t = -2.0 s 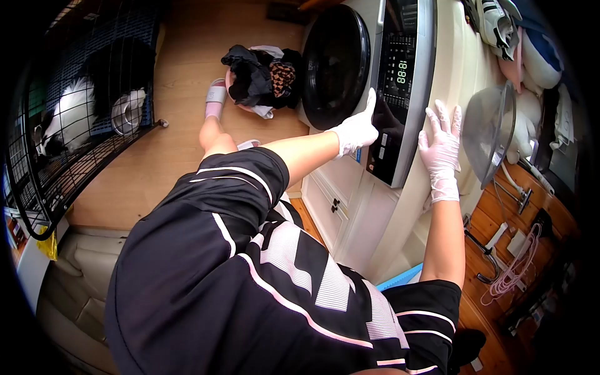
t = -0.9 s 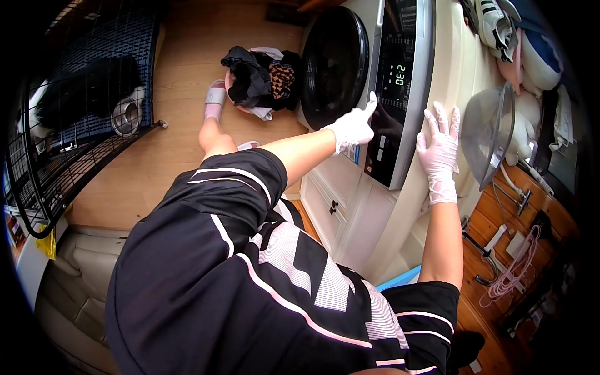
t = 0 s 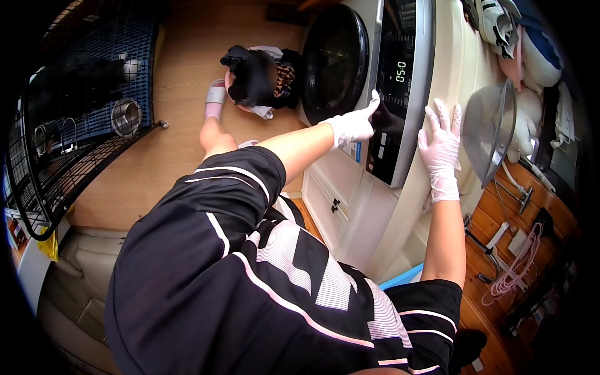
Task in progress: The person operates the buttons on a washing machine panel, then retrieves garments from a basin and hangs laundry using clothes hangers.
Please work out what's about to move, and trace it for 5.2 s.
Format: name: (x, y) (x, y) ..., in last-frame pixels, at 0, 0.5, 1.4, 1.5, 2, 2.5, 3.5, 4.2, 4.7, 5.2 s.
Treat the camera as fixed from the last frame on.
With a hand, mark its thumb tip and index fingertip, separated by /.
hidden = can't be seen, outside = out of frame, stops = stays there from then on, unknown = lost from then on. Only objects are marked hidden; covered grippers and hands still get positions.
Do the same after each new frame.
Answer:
left hand: (364, 128)/(374, 91) (364, 123)/(367, 86) (379, 97)/(366, 100) (378, 97)/(369, 104) stops

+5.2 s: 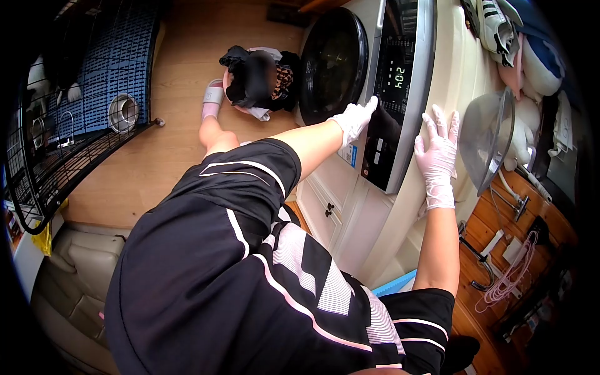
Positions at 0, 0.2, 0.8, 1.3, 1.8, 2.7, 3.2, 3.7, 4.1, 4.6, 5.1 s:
left hand: (373, 100)/(364, 110) (375, 99)/(367, 110) (370, 95)/(362, 110) (371, 96)/(363, 109) (371, 96)/(366, 110) (370, 98)/(367, 111) (376, 142)/(365, 147) (376, 144)/(361, 146) (378, 145)/(361, 146) (377, 144)/(363, 150) (379, 144)/(365, 152)

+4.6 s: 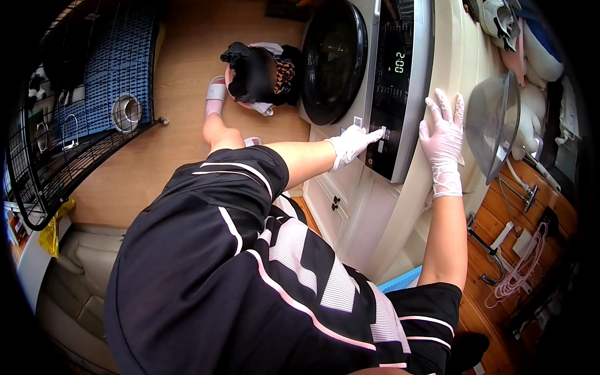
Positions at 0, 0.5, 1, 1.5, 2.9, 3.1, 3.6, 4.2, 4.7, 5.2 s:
left hand: (380, 133)/(367, 139) (383, 132)/(368, 142) (382, 133)/(368, 141) (382, 132)/(367, 139) (383, 133)/(368, 146) (383, 132)/(369, 147) (383, 133)/(369, 148) (383, 132)/(369, 149) (371, 96)/(366, 113) (374, 85)/(374, 104)

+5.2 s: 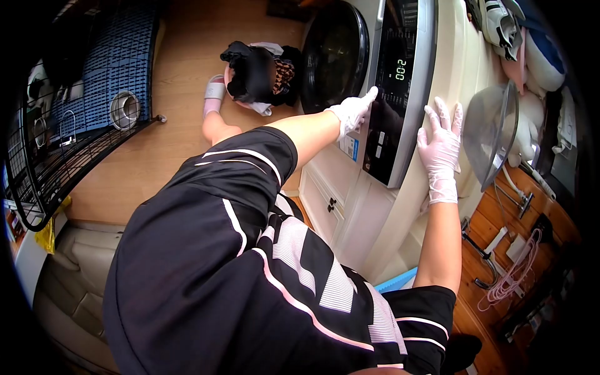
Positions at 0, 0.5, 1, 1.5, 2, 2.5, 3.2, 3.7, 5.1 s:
left hand: (374, 90)/(373, 109) (376, 91)/(370, 106) (371, 89)/(370, 107) (376, 96)/(366, 108) (381, 140)/(359, 112) (306, 122)/(296, 128) (221, 68)/(218, 73) (222, 77)/(219, 74) (220, 60)/(226, 62)

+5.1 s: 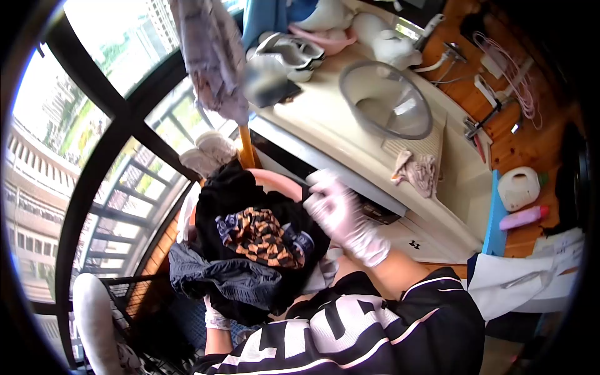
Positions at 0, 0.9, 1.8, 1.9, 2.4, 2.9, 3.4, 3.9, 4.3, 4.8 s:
pink basin of laundry: (253, 246) (325, 153) (331, 135) stops
orange and black checkered underwear: (264, 237) (264, 237) (364, 67) (375, 38) (419, 63) (474, 272) (472, 296) (435, 258) (380, 283) (286, 272)
clear gray plastic basin: (385, 100) (436, 117) stops
left hand: (214, 282)/(221, 279) (260, 182)/(269, 170) (243, 184)/(251, 168) (218, 175)/(230, 157) (269, 64)/(301, 4) outside outside/(400, 371) (375, 374)/(383, 353) (321, 356)/(332, 336) unknown
right hand: (319, 197)/(322, 182) (461, 147)/(458, 146) (391, 39)/(388, 42) outside outside unknown

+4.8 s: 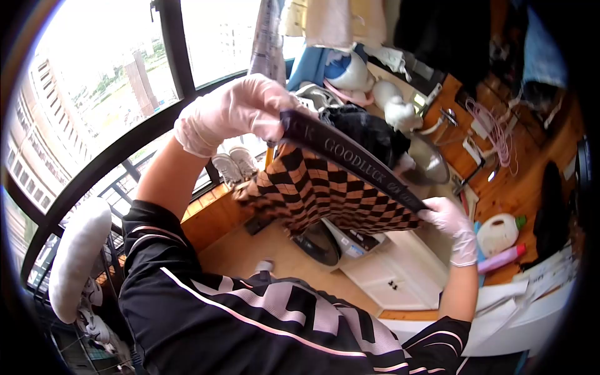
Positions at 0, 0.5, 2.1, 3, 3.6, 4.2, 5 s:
orange and black checkered underwear: (333, 183) (220, 84) hidden (257, 33) stops
dark gray shorts: (361, 128) (361, 128) (361, 128) (355, 103) (356, 63) (365, 158) outside
left hand: (277, 133)/(291, 123) (209, 14)/(223, 15) unknown
right hand: (419, 215)/(413, 214) (256, 3)/outside unknown

